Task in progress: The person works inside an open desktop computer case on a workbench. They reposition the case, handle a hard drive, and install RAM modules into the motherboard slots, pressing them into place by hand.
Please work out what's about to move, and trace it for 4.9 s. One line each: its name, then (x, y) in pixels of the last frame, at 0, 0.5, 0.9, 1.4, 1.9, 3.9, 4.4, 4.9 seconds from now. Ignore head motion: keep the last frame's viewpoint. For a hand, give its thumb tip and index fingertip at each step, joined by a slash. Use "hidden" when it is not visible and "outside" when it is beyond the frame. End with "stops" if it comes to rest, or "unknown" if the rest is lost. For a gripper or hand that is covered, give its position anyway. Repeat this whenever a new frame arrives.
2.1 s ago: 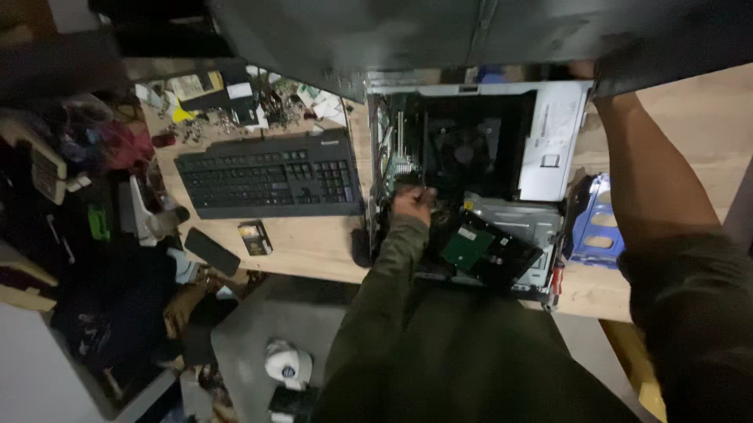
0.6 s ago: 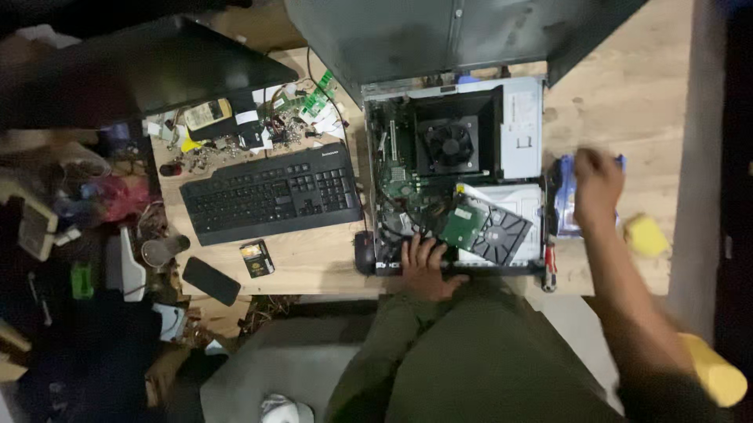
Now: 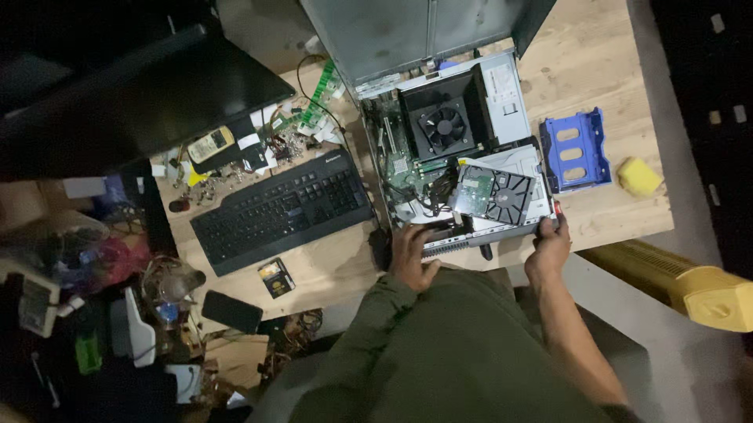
left hand: (438, 262)/(427, 232) (433, 272)/(427, 236) (433, 273)/(429, 237) (429, 266)/(432, 244) (430, 267)/(433, 245) (423, 297)/(429, 265) (418, 300)/(430, 267) (429, 283)/(425, 253)
right hand: (546, 215)/(555, 203) (559, 213)/(551, 208) (562, 203)/(546, 193) (566, 211)/(554, 207) (567, 210)/(553, 204) unknown

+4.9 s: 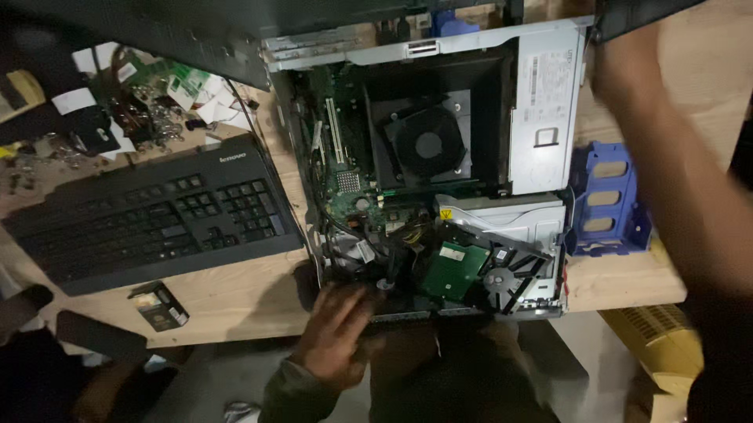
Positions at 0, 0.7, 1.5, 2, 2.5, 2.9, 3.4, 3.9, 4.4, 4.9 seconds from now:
left hand: (374, 334)/(373, 292) (382, 234)/(379, 188) (386, 211)/(371, 203) (401, 187)/(369, 194) (404, 188)/(377, 206) (400, 181)/(377, 192) (400, 197)/(383, 212) (399, 209)/(380, 220) (415, 211)/(385, 228) (441, 216)/(414, 215)
right hand: (582, 40)/outside (539, 212)/(551, 219) (508, 196)/(484, 187) (461, 182)/(542, 107) (463, 184)/(560, 128) (493, 182)/(541, 123) (544, 182)/(490, 202) (524, 200)/(470, 215) (496, 197)/(473, 192) (472, 190)/(449, 185)

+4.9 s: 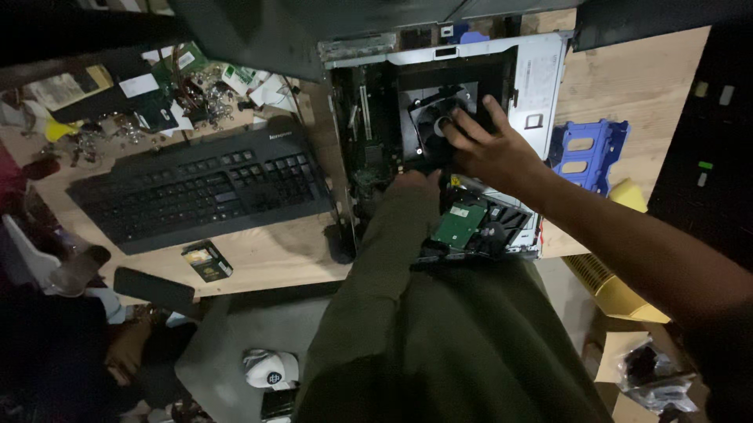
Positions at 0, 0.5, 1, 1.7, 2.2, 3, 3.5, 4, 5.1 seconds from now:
hard drive with green circuit board: (478, 227) (478, 227) (478, 227) (484, 234) (425, 256) (351, 243) (345, 244) (346, 240) (349, 259)
silver hinged optical drive cage: (506, 206) (506, 206) (506, 206) (506, 206) (506, 206) (506, 206) (506, 206) (506, 206) (486, 201)
black wired mouse: (337, 243) (337, 243) (337, 243) (337, 243) (337, 243) (332, 226) (329, 216) (295, 228) (293, 252)
left hand: (441, 182)/(417, 181) (435, 168)/(417, 191) (436, 165)/(420, 185) (448, 222)/(425, 206) (403, 222)/(391, 201) (369, 243)/(340, 182) (352, 215)/(306, 199) (356, 223)/(334, 184) (383, 234)/(381, 219)
right hand: (470, 159)/(450, 155) (487, 157)/(466, 159) (484, 162)/(456, 159) (526, 199)/(544, 185) (438, 254)/(433, 229) (366, 247)/(365, 227) (364, 233)/(376, 213) (353, 235)/(371, 211) (531, 170)/(545, 166)

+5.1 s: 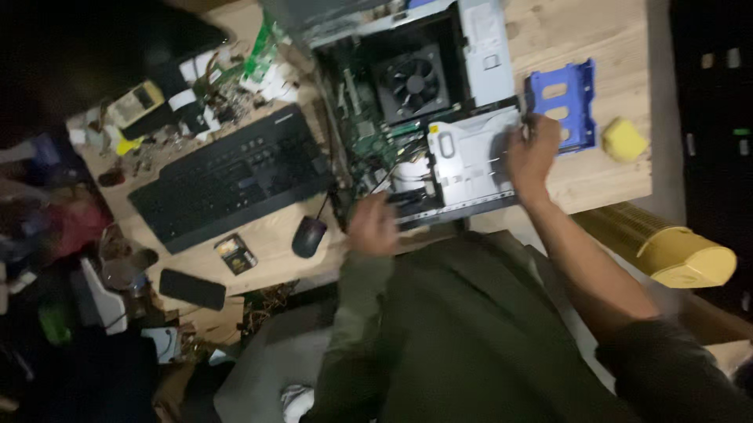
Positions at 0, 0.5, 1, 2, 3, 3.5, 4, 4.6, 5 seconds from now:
silver hinged optical drive cage: (476, 159) (478, 174) (476, 176) (498, 185) stops
left hand: (385, 207)/(382, 192) (454, 164)/(449, 141) (445, 168)/(443, 155) (441, 178)/(441, 182) (424, 148)/(409, 170) (424, 136)/(417, 157) (414, 136)/(412, 153) (435, 144)/(433, 154) (499, 121)/(501, 94)
right hand: (515, 126)/(527, 118) (503, 158)/(514, 144) (501, 166)/(515, 144) (461, 138)/(469, 151) (449, 164)/(451, 158) (441, 158)/(441, 149) (443, 146)/(443, 136) (467, 114)/(464, 112) outside

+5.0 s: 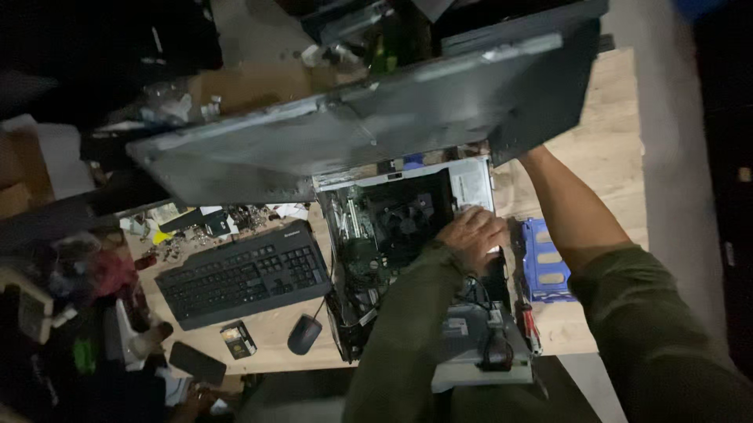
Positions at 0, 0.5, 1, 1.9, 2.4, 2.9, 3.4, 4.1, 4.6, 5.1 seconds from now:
left hand: (499, 255)/(503, 230) (487, 251)/(504, 235) (489, 255)/(498, 237) (374, 346)/(376, 338) (378, 341)/(380, 332) (368, 336)/(370, 328) (391, 291)/(392, 285) (381, 283)/(384, 275) (384, 264)/(372, 268) (385, 265)/(367, 262)
right hand: (476, 105)/(474, 117) (471, 117)/(469, 121) (570, 279)/(565, 284) (513, 323)/(524, 307) (518, 316)/(525, 307) (612, 307)/(611, 297) (477, 112)/(472, 117) (462, 113)/(459, 116) stops

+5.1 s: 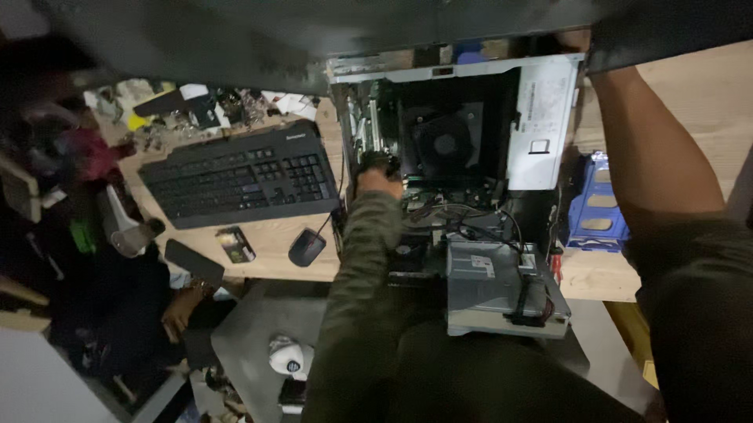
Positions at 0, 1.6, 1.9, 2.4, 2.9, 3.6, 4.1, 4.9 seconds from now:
left hand: (400, 181)/(379, 175) (415, 174)/(391, 188) (410, 171)/(390, 175) (412, 178)/(400, 175) (408, 184)/(403, 187) (563, 179)/(562, 154) (558, 171)/(562, 147) (562, 162)/(567, 138)

